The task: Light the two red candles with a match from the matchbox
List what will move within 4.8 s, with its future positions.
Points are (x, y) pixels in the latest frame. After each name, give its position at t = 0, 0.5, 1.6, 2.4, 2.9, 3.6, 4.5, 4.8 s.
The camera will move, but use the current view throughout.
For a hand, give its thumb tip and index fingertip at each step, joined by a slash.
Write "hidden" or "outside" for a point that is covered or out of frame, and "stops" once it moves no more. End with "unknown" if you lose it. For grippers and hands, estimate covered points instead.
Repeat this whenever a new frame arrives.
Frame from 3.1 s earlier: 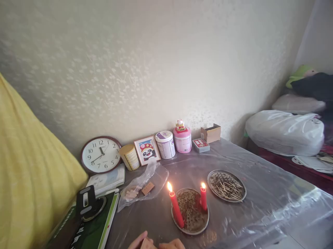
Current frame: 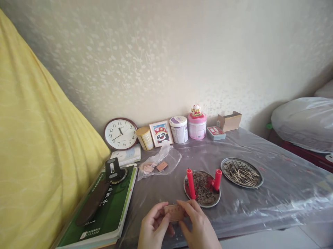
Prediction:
small brown matchbox: (174, 213) (174, 214) (173, 215) (179, 216) (178, 214) (175, 226) (176, 228) (175, 229)
left hand: (170, 212)/(170, 204) (168, 209)/(169, 204) (168, 209)/(167, 213) (171, 211)/(172, 216) (165, 210)/(167, 206) (182, 240)/(181, 219) (185, 242)/(184, 222) (187, 243)/(186, 222)
right hand: (187, 224)/(176, 203) (187, 225)/(175, 207) (187, 225)/(176, 209) (187, 228)/(174, 209) (188, 225)/(177, 206) (180, 226)/(178, 233) (181, 226)/(181, 233) (180, 224)/(178, 232)

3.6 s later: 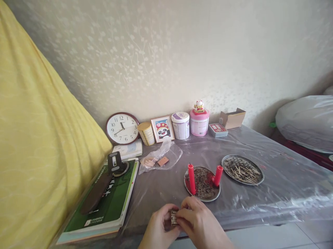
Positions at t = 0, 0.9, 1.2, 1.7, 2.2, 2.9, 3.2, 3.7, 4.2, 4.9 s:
small brown matchbox: (175, 218) (176, 220) (175, 221) (182, 213) (176, 216) (164, 202) (164, 205) (171, 210) (174, 210) (168, 202)
wooden matchstick: hidden hidden hidden (194, 199) (184, 207) (185, 202) (180, 207) (182, 207) (184, 208) (190, 194)
left hand: (181, 231)/(181, 212) (184, 234)/(184, 214) (186, 234)/(185, 215) (178, 219)/(175, 203) (176, 211)/(177, 201) (161, 199)/(162, 191) (163, 201)/(164, 195) (165, 210)/(174, 199) (171, 220)/(176, 204) (164, 206)/(171, 197)
right hand: (180, 218)/(178, 225) (181, 218)/(180, 225) (180, 217)/(178, 224) (194, 190)/(194, 200) (184, 196)/(184, 208) (183, 197)/(181, 201) (179, 204)/(179, 216) (181, 204)/(179, 219) (181, 207)/(178, 219) (191, 193)/(189, 192)

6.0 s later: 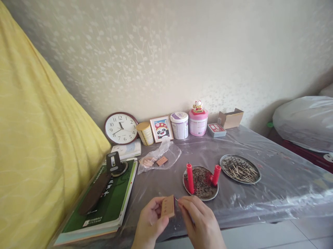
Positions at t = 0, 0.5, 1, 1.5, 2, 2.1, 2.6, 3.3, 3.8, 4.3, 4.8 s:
small brown matchbox: (168, 207) (160, 201) (165, 206) (142, 190) stops
wooden matchstick: (178, 201) (182, 198) (177, 211) (180, 194) (183, 195) stops
left hand: (167, 218)/(170, 202) (156, 206)/(165, 197) (165, 218)/(171, 204) (134, 193)/(142, 186) (137, 192)/(144, 188) (137, 192)/(143, 188) (137, 191)/(142, 186) (139, 190)/(144, 186) stops
right hand: (182, 208)/(176, 207) (186, 199)/(183, 200) (182, 214)/(175, 211) (188, 192)/(186, 204) (189, 191)/(189, 203) (188, 191)/(187, 200) (188, 190)/(185, 195) (189, 192)/(184, 194) (188, 192)/(184, 196) stops

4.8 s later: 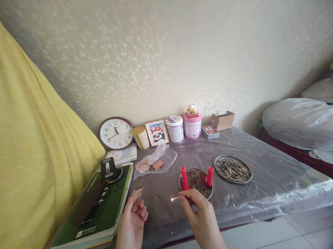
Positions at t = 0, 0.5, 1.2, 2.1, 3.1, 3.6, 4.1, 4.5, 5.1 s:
wooden matchstick: (177, 198) (177, 198) (177, 198) (177, 192) (191, 165) stops
right hand: (182, 195)/(178, 199) (182, 196)/(178, 198) (182, 196)/(177, 198) (182, 191)/(178, 190) (198, 168)/(197, 169) stops

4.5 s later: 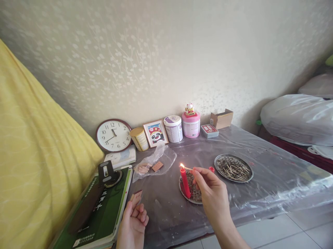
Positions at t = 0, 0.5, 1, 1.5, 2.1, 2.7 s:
wooden matchstick: (188, 169) (190, 167) (215, 163) (218, 168) stops
right hand: (193, 170)/(192, 171) (196, 169)/(194, 171) (221, 164)/(219, 168) (224, 169)/(221, 173) stops

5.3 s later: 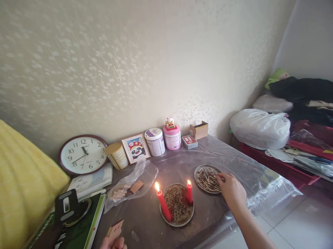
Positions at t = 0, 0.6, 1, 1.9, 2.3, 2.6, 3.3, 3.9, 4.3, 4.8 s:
small brown matchbox: hidden (124, 243) (139, 245) outside outside outside outside outside outside outside
right hand: (218, 175)/(216, 176) (156, 240)/outside outside (144, 238)/outside (142, 241)/outside (141, 244)/outside (141, 247)/outside (139, 246)/outside outside outside

